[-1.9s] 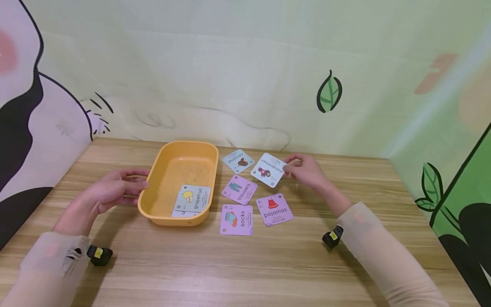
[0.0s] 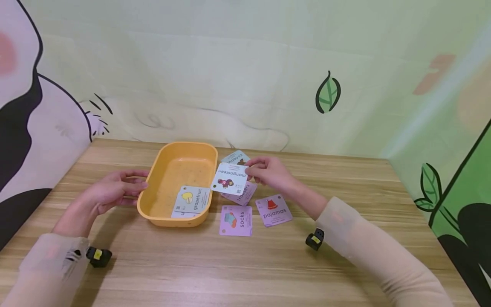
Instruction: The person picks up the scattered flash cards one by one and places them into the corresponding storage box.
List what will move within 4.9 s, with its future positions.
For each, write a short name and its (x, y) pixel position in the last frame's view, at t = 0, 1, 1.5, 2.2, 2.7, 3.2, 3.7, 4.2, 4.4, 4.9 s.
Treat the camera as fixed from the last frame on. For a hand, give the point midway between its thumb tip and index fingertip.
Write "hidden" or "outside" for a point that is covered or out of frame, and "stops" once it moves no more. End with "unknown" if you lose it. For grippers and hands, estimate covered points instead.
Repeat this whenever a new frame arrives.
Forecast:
light blue mangosteen flash card: (230, 179) (200, 194) (196, 194) (192, 198) stops
right hand: (243, 167) (212, 178) (214, 178) (240, 187) (259, 191) (271, 196) (274, 199) (275, 199) stops

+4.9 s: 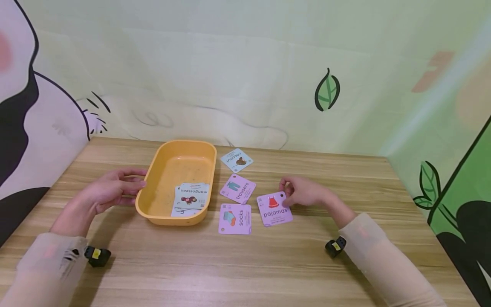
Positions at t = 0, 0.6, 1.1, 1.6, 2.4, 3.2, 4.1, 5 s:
purple pajamas flash card: (275, 208) (271, 203) (265, 194) (247, 182) (218, 178) (196, 184) (197, 190) (188, 182)
right hand: (277, 196) (275, 187) (270, 180) (258, 173) (232, 168) (210, 172) (211, 177) (239, 182)

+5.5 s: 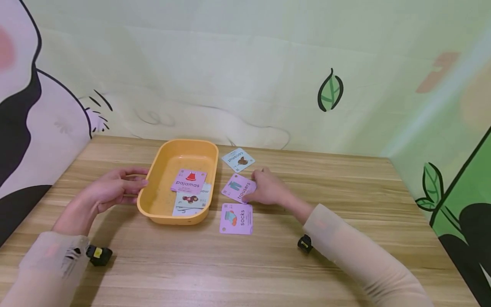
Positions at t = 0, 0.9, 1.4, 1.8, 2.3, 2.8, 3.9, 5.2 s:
purple trousers flash card: (239, 188) (239, 186) (237, 185) (239, 179) (239, 167) (225, 169) (203, 195) (193, 196)
right hand: (245, 188) (246, 185) (247, 178) (249, 171) (250, 161) (238, 162) (211, 174) (220, 181)

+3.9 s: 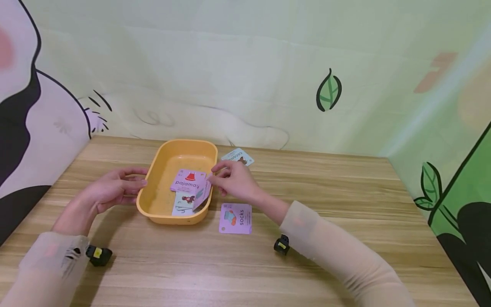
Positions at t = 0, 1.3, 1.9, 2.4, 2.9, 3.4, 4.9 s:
purple trousers flash card: (203, 194) (192, 197) stops
purple socks flash card: (236, 218) (236, 218) (236, 218) (235, 218) (236, 217) (236, 214) (241, 188)
right hand: (211, 174) (219, 180) (236, 205) (239, 209) (241, 209) (242, 201) (250, 179)

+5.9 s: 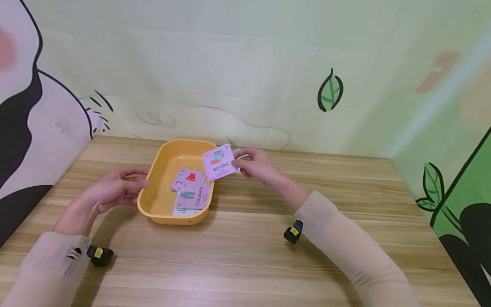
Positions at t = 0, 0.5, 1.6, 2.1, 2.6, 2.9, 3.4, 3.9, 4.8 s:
purple socks flash card: (219, 162) (206, 169) (194, 179) stops
light blue coconut flash card: (238, 158) (238, 158) (238, 158) (236, 160) (238, 167) (240, 176) (242, 178) (243, 179) (248, 184)
right hand: (231, 161) (217, 167) (225, 169) (236, 167) (241, 176) (245, 184) (250, 177) (250, 179) (256, 182)

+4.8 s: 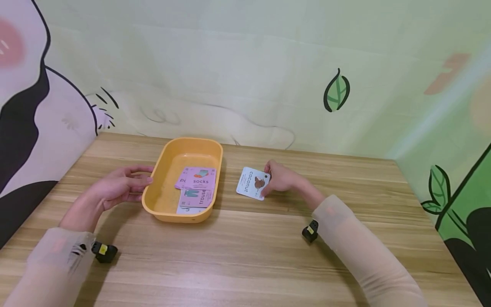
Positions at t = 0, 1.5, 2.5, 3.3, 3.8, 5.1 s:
light blue coconut flash card: (253, 183) (252, 174) (214, 163) (196, 177) (195, 183) (196, 189)
right hand: (260, 181) (260, 166) (228, 155) (209, 165) (208, 170) unknown

